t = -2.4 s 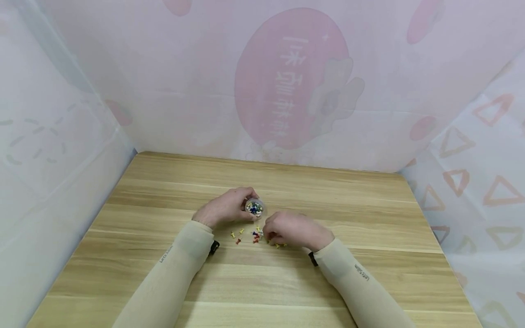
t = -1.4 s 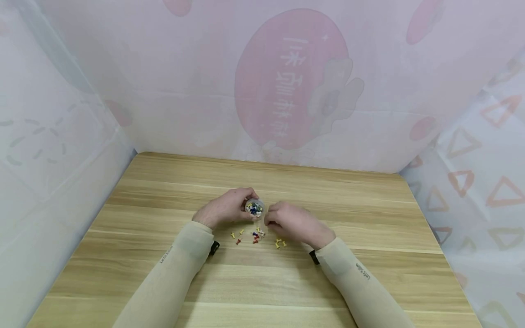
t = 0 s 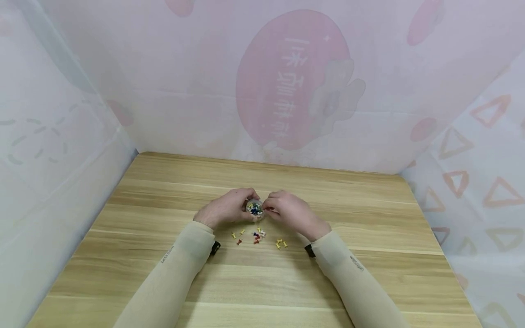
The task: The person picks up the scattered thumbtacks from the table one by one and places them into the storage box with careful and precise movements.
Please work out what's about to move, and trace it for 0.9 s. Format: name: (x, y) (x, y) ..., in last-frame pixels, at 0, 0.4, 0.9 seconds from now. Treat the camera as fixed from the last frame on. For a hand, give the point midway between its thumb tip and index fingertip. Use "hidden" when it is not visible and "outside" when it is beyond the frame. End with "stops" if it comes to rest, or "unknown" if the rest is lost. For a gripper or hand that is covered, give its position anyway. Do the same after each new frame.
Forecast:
right hand: (257, 212) (264, 226) (274, 238)

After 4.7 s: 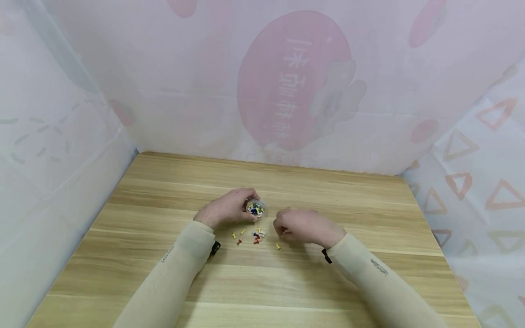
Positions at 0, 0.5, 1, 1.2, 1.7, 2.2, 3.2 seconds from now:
yellow thumbtack: hidden (268, 212) (262, 204) (260, 202) hidden hidden hidden

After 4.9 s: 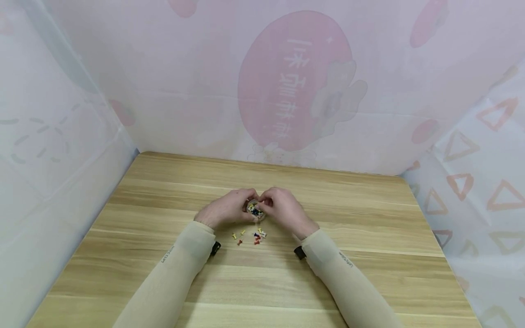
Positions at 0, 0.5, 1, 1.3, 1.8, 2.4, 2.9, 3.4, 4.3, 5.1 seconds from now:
white thumbtack: (262, 236) (262, 236) (262, 236) (262, 236) (262, 233) (263, 216) (262, 205) (257, 206) hidden hidden
right hand: (251, 205) (257, 214) (256, 230) (255, 232) (256, 233) (258, 217) (257, 206) (252, 206) (255, 226) (259, 235)

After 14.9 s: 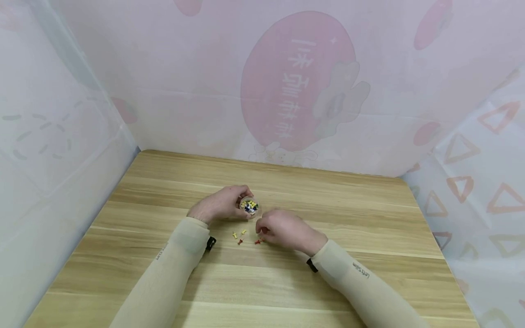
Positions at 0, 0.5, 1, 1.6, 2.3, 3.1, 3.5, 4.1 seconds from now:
red thumbtack: (261, 237) (262, 237) (258, 216) (253, 203) hidden hidden hidden hidden
red thumbtack: (258, 242) (258, 242) (258, 242) (258, 242) (258, 242) (257, 242) (256, 242) (252, 210)
right hand: (254, 235) (256, 237) (250, 218) (246, 204) (249, 206) (252, 245) (251, 242) (246, 213)

